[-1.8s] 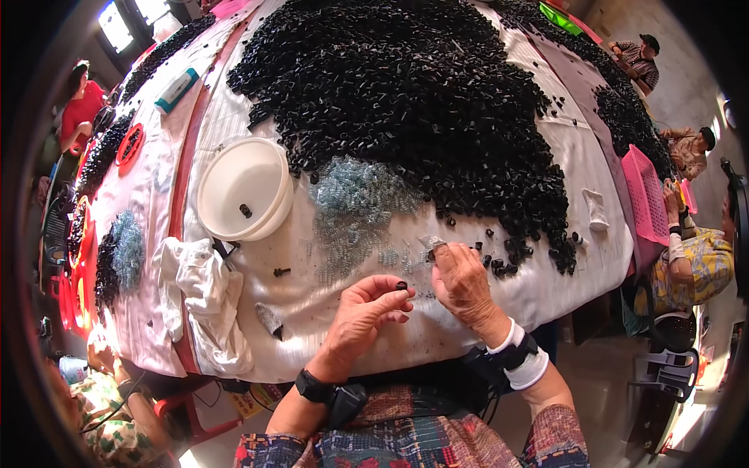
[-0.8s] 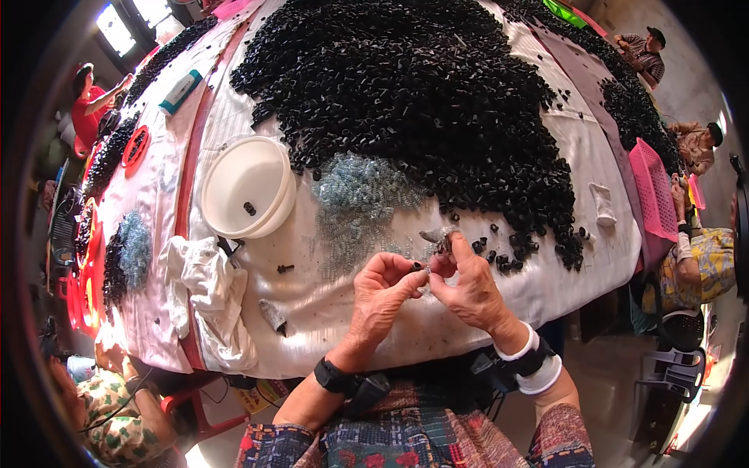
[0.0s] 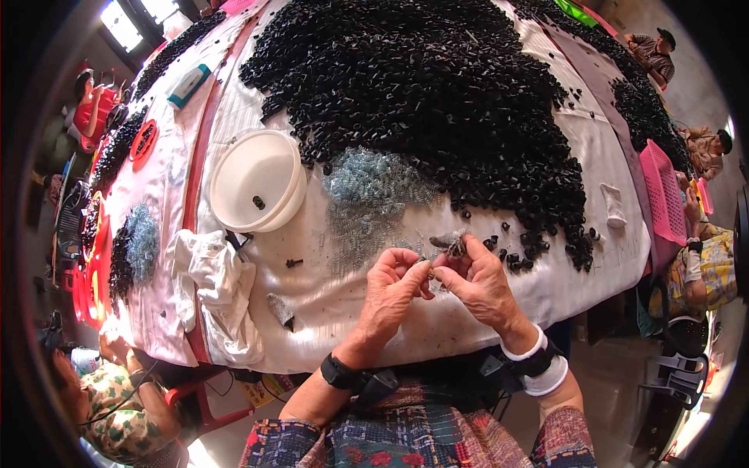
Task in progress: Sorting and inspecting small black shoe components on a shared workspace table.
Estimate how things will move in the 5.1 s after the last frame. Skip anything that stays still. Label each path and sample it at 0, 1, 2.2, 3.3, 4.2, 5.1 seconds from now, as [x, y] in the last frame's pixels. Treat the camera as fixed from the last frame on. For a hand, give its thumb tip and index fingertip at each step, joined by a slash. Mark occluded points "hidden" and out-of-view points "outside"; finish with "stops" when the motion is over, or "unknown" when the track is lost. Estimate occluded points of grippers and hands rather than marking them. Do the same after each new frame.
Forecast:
small black plastic component: [421, 261] [412, 261] [443, 271] [438, 275] [444, 283] [449, 284]
small black plastic insert: hidden hidden hidden [506, 225] [453, 276] [454, 279]
left hand: [425, 265]/[420, 259] [426, 259]/[426, 252] [439, 281]/[440, 268] [439, 283]/[437, 269] [444, 292]/[445, 272] [450, 297]/[450, 278]
right hand: [438, 270]/[443, 255] [441, 258]/[449, 244] [466, 272]/[465, 249] [514, 230]/[510, 210] [459, 279]/[458, 256] [462, 281]/[463, 259]

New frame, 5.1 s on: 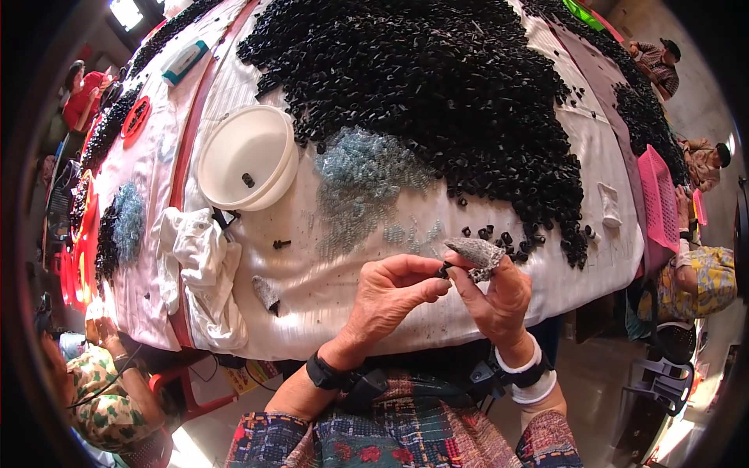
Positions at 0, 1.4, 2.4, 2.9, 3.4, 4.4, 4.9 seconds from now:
small black plastic component: [442, 273] [440, 271] [441, 259] [441, 256] [440, 266] stops
left hand: [443, 286]/[443, 267] [440, 281]/[440, 267] [436, 261]/[437, 261] [441, 250]/[442, 253] [434, 256]/[437, 258] [436, 260]/[439, 257] [434, 264]/[436, 263]
right hand: [455, 270]/[459, 246] [452, 271]/[458, 244] [441, 279]/[449, 241] [444, 274]/[448, 245] [434, 280]/[443, 249] [436, 280]/[447, 246] [436, 279]/[445, 254]

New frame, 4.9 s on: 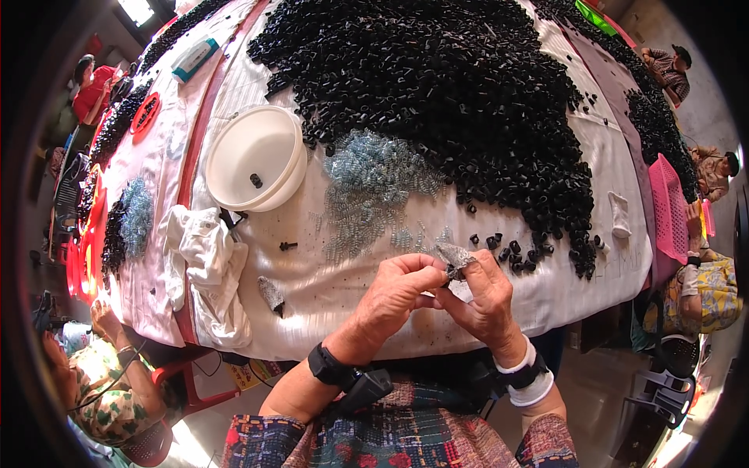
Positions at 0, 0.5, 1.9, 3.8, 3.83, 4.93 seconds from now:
small black plastic component: [451, 275] [454, 276] [475, 294] [467, 285] [467, 284] [294, 175]
left hand: [441, 271]/[443, 270] [445, 280]/[451, 278] [469, 302]/[474, 291] [433, 269]/[457, 282] [433, 270]/[457, 283] [282, 190]/[301, 183]
right hand: [442, 286]/[452, 261] [444, 287]/[456, 261] [458, 295]/[482, 272] [451, 291]/[469, 262] [452, 290]/[469, 262] [479, 255]/[490, 244]

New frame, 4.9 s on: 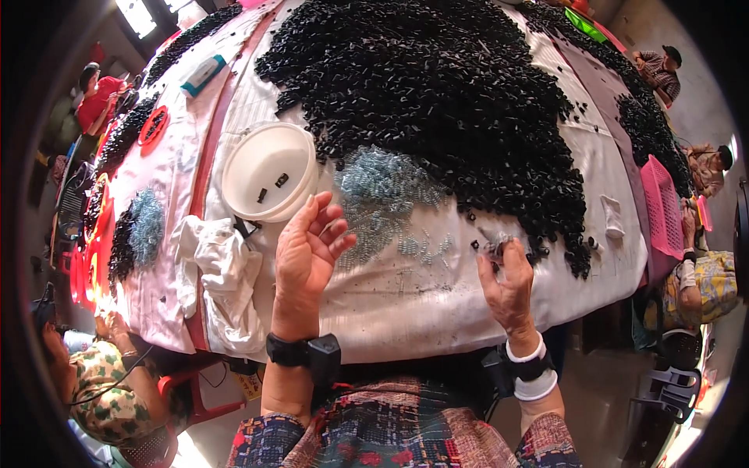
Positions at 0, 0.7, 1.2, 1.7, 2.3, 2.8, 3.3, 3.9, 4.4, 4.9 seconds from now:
white plastic bowl: [270, 172] [273, 177] [298, 182] stops
small black plastic component: hidden hidden hidden hidden hidden hidden hidden [453, 280] [414, 270] [421, 269]
left hand: [303, 202]/[319, 196] [288, 212]/[282, 211] [313, 220]/[307, 217] [356, 222]/[365, 223] [401, 260]/[406, 256] [397, 262]/[404, 256] [404, 261]/[410, 258] [439, 273]/[446, 270] [404, 266]/[413, 260] [412, 274]/[419, 264]
right hand: [483, 262]/[493, 251] [488, 260]/[492, 247] [490, 264]/[492, 248] [496, 241]/[500, 219] [472, 239]/[473, 217] [447, 247]/[444, 227] [521, 256]/[526, 234] [459, 283]/[465, 254] [436, 242]/[430, 220] [441, 251]/[440, 225]

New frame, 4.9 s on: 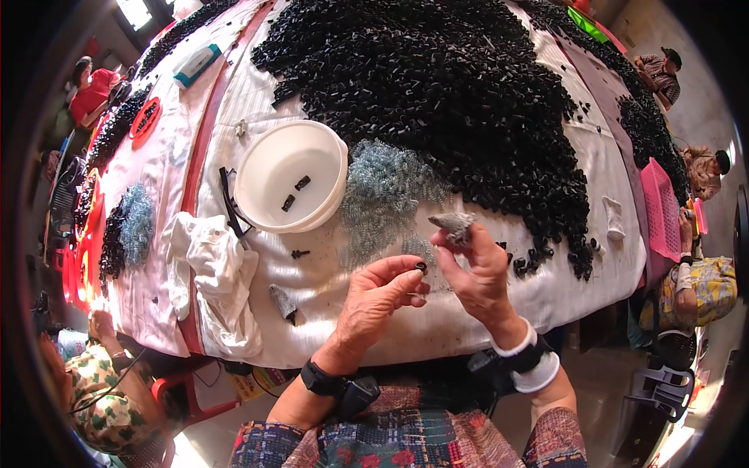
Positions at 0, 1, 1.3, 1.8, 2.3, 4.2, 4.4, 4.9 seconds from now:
small black plastic component: [421, 268] [433, 261] [441, 257] [421, 248] [405, 248] [453, 273] stops
left hand: [412, 273]/[418, 262] [431, 266]/[435, 254] [439, 261]/[445, 247] [415, 255]/[420, 244] [398, 255]/[403, 244] [447, 285]/[448, 268] stops
right hand: [442, 249]/[441, 223] [445, 260]/[452, 230] [457, 261]/[464, 230] [484, 238]/[490, 218] [485, 230]/[488, 214] [464, 274]/[473, 247] [462, 275]/[470, 248] [463, 281]/[467, 255]

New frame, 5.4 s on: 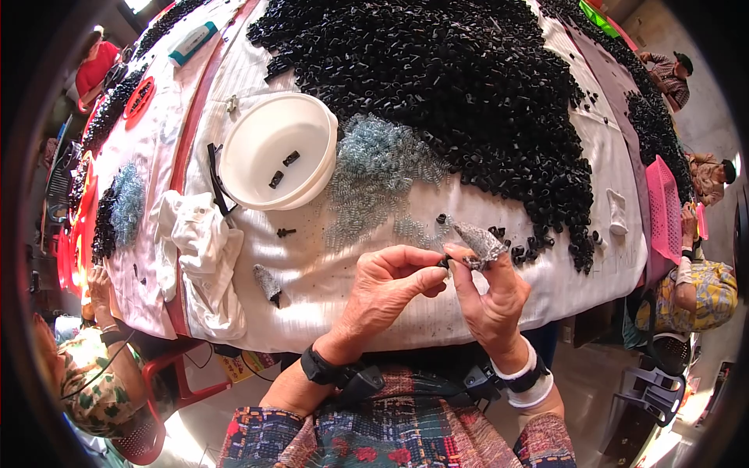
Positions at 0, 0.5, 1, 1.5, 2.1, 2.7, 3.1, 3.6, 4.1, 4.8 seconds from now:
left hand: [439, 272]/[441, 261] [436, 264]/[442, 257] [441, 250]/[443, 255] [437, 249]/[443, 252] [435, 257]/[439, 261] [434, 262]/[442, 263] [441, 253]/[445, 257] [437, 257]/[438, 256] [433, 256]/[434, 262] [439, 270]/[443, 272]
right hand: [455, 265]/[458, 241] [447, 277]/[450, 241] [443, 270]/[449, 238] [435, 273]/[446, 235] [437, 277]/[442, 255] [436, 277]/[439, 248] [442, 269]/[447, 243] [431, 272]/[442, 241] [430, 278]/[443, 257] [433, 278]/[451, 259]

